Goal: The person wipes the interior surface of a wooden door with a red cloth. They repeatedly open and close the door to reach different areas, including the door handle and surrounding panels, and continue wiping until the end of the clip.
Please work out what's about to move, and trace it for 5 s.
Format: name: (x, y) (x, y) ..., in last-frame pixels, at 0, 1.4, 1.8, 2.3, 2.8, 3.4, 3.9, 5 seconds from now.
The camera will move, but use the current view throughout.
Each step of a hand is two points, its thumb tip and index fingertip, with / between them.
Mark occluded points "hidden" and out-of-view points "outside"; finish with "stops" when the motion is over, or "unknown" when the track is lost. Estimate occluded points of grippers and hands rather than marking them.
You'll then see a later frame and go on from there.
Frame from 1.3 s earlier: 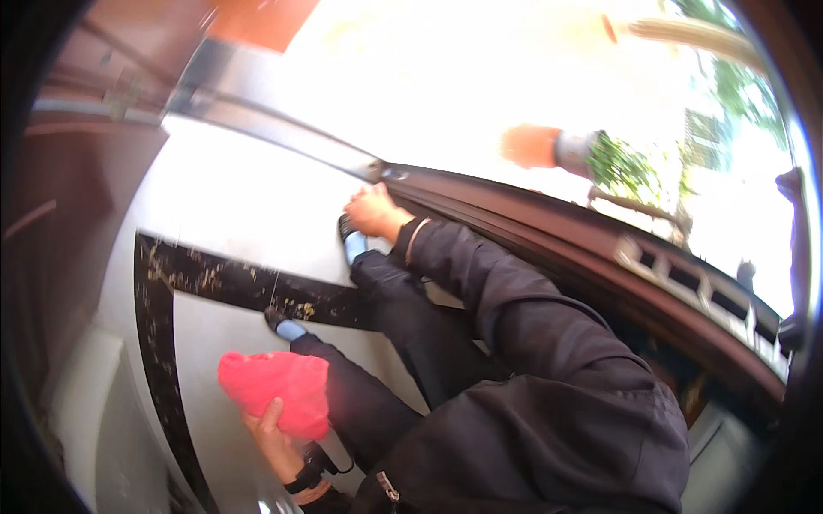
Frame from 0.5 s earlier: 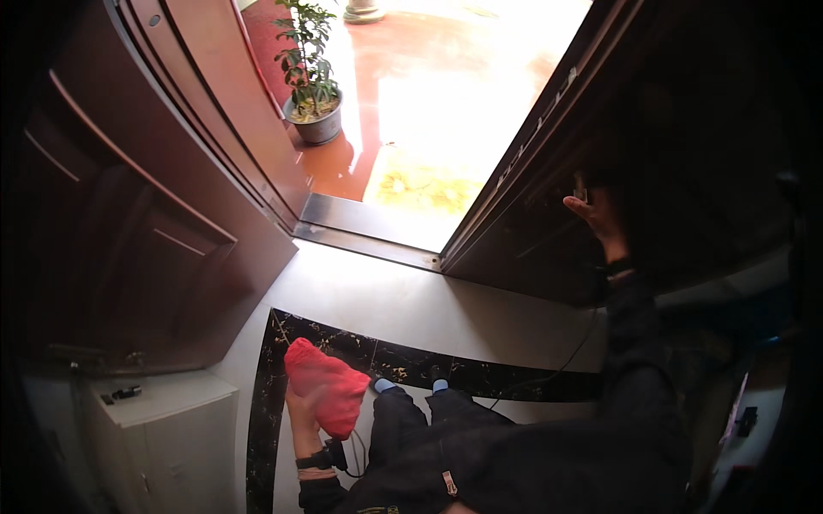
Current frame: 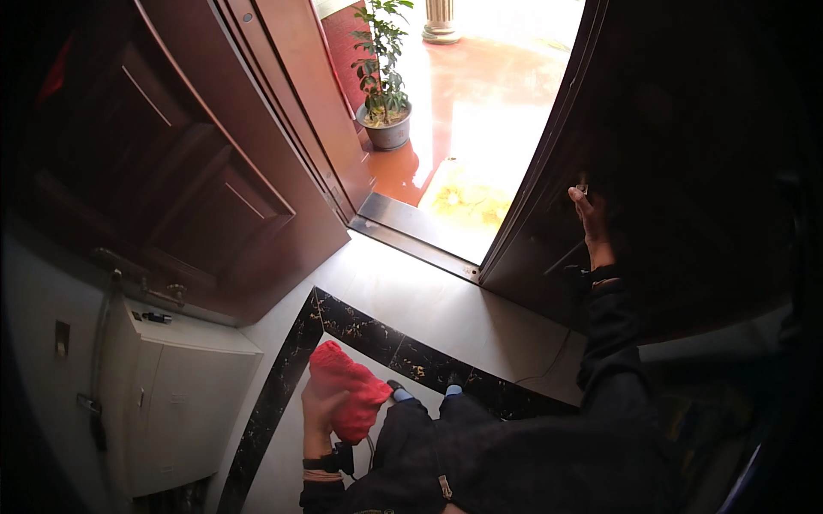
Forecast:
red cloth: (350, 388) (376, 321) (467, 392) outside outside outside outside outside
brown paneled wooden door: (630, 167) (625, 246) (679, 322) (707, 472) hidden hidden hidden hidden
left hand: (349, 395)/(332, 368) (385, 332)/(391, 292) (449, 404)/(499, 321) outside/(545, 510) outside outside outside outside
right hand: (570, 190)/(576, 197) (570, 317)/(588, 304) (573, 439)/(592, 421) outside/(621, 510) unknown

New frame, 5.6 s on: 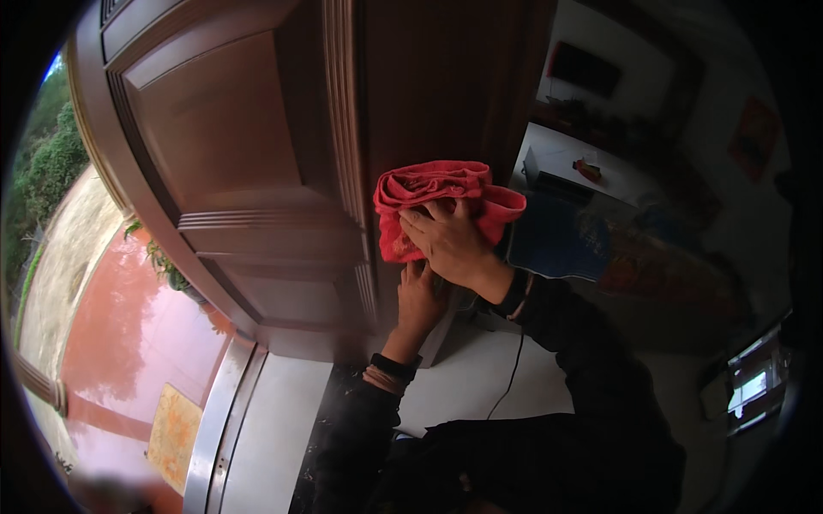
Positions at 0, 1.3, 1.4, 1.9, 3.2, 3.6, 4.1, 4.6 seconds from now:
red cloth: (440, 203) (470, 303) (474, 294) (438, 153) (363, 337) (379, 377) (392, 412) (366, 432)
brown paneled wooden door: (296, 193) (298, 176) (299, 177) (291, 179) (271, 191) stops
left hand: (445, 283)/(437, 258) (439, 243)/(436, 225) (439, 244)/(436, 226) (435, 235)/(434, 219) (346, 383)/(331, 375) (369, 392)/(362, 384) (385, 427)/(370, 424) (361, 456)/(349, 453)
right hand: (418, 237)/(404, 218) (482, 279)/(475, 269) (489, 272)/(482, 264) (445, 182)/(428, 164) (368, 317)/(354, 314) (382, 351)/(370, 353) (397, 390)/(389, 390) (372, 434)/(349, 429)

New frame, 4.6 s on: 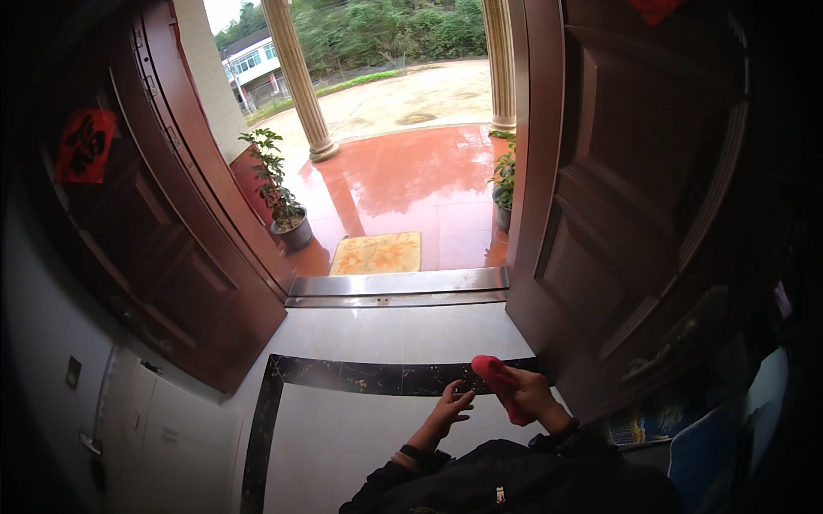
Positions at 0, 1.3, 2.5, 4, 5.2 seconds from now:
red cloth: (500, 385) (462, 392) (469, 398) (464, 372) (479, 362)
left hand: (472, 392)/(467, 385) (441, 382)/(451, 367) (456, 386)/(464, 374) (455, 376)/(449, 360) (488, 390)/(488, 375)
right hand: (500, 390)/(498, 371) (467, 389)/(464, 374) (519, 345)/(499, 363) (468, 382)/(475, 348) (488, 373)/(490, 367)

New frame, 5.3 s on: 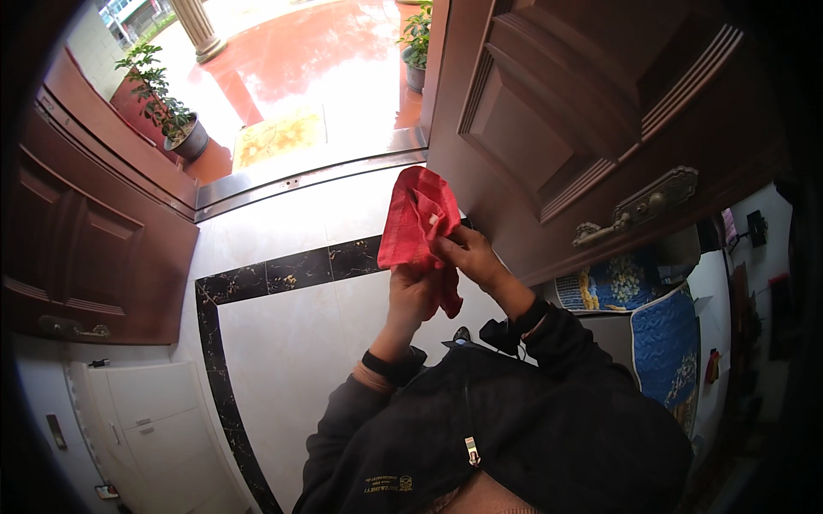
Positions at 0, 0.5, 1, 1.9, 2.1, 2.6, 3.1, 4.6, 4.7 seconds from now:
red cloth: (419, 231) (440, 248) (462, 223) (453, 321) (448, 314) (456, 289) (455, 254) (455, 250) (449, 262)
left hand: (437, 269)/(437, 252) (418, 291)/(420, 263) (347, 250)/(357, 234) (407, 320)/(418, 321) (395, 313)/(400, 303) (400, 308)/(387, 270) (388, 267)/(388, 245) (364, 202)/(369, 198) (385, 237)/(389, 231)
right hand: (436, 239)/(434, 234) (486, 201)/(477, 191) (578, 140)/(563, 136) (511, 300)/(484, 316) (511, 291)/(497, 292) (518, 270)/(509, 267) (523, 229)/(527, 220) (572, 179)/(546, 192) (541, 221)/(520, 227)

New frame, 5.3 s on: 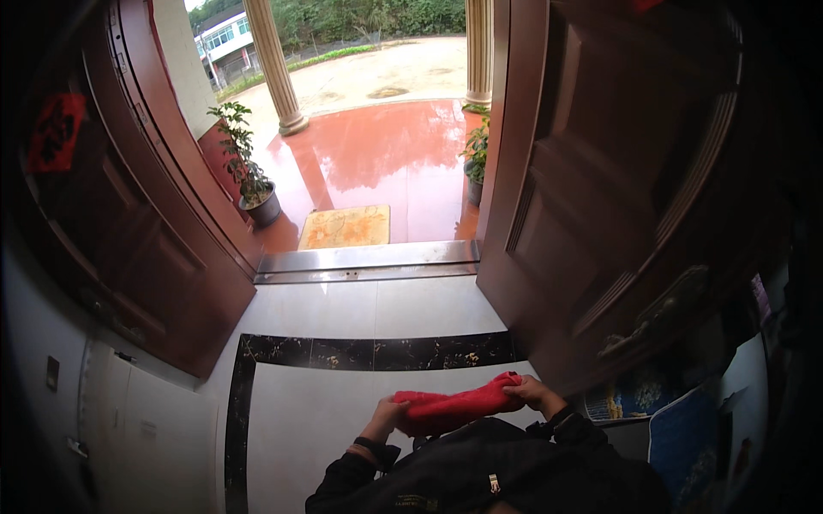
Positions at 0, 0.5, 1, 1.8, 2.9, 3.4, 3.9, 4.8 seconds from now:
red cloth: (455, 405) (461, 417) (443, 439) (435, 412) (501, 337) (567, 273) (682, 82) (617, 51)
left hand: (412, 403)/(406, 398) (415, 427)/(418, 421) (427, 446)/(419, 444) (435, 394)/(424, 396) (492, 372)/(505, 342) (540, 321)/(565, 295) (526, 163)/(522, 121) (558, 132)/(552, 103)
right hand: (502, 390)/(498, 385) (511, 413)/(505, 401) (505, 444)/(509, 444) (472, 424)/(465, 417) (536, 339)/(517, 331) (596, 282)/(578, 275) (649, 94)/(683, 78) (623, 64)/(614, 53)

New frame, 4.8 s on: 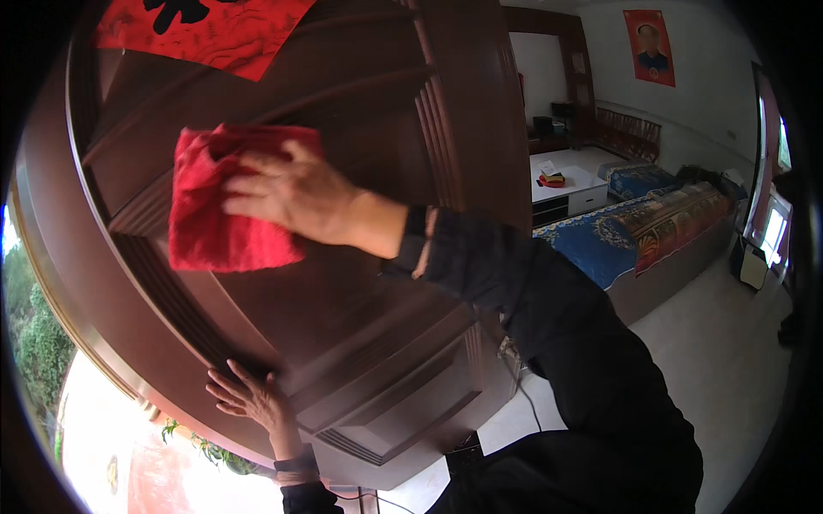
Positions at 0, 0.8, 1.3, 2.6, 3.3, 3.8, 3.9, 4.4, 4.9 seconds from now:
red cloth: (234, 197) (429, 207) (452, 294) (318, 395) (495, 308) (394, 158) (363, 161) (325, 341) (416, 229)
right hand: (259, 207)/(231, 205) (442, 247)/(431, 207) (445, 329)/(448, 293) (326, 412)/(307, 398) (488, 309)/(482, 295) (386, 195)/(388, 142) (328, 224)/(323, 166) (349, 357)/(319, 370) (429, 263)/(412, 244)

